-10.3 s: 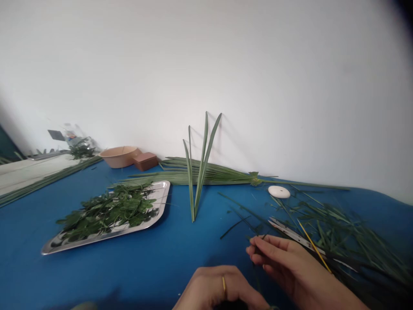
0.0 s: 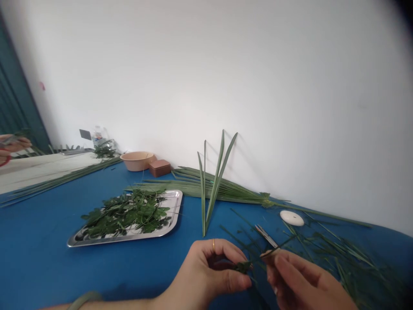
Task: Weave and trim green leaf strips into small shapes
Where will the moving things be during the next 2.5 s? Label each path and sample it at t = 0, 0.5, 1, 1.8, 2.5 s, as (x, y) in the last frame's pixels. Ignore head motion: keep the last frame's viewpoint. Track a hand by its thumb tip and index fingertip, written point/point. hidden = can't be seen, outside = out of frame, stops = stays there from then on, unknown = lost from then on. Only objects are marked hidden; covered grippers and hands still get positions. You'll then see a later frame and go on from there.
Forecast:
folded green leaf bundle: (241, 268) (248, 285) (246, 296) (239, 302) (246, 288)
thin green leaf strip: hidden hidden (277, 251) (250, 271) (243, 241)
left hand: (252, 287)/(244, 270) (261, 307)/(261, 288) (256, 274)/(269, 285) (256, 302)/(243, 270) (249, 260)/(248, 259)

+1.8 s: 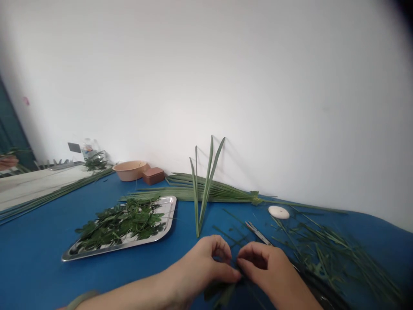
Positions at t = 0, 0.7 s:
folded green leaf bundle: (226, 288) (232, 274)
thin green leaf strip: (235, 260) (229, 235)
left hand: (239, 285)/(230, 260) (232, 249)/(233, 250)
right hand: (240, 260)/(234, 265) (238, 257)/(243, 262)

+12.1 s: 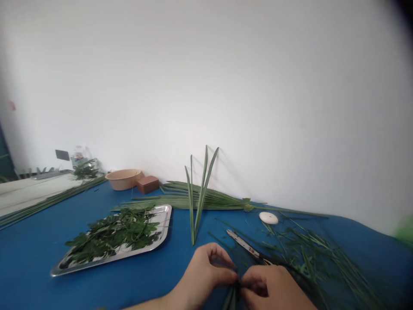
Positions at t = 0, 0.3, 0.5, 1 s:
folded green leaf bundle: (234, 293) (244, 284) (248, 277) (254, 277)
left hand: (238, 270)/(231, 263) (245, 294)/(244, 282) (248, 279)/(246, 271) (253, 280)/(251, 282)

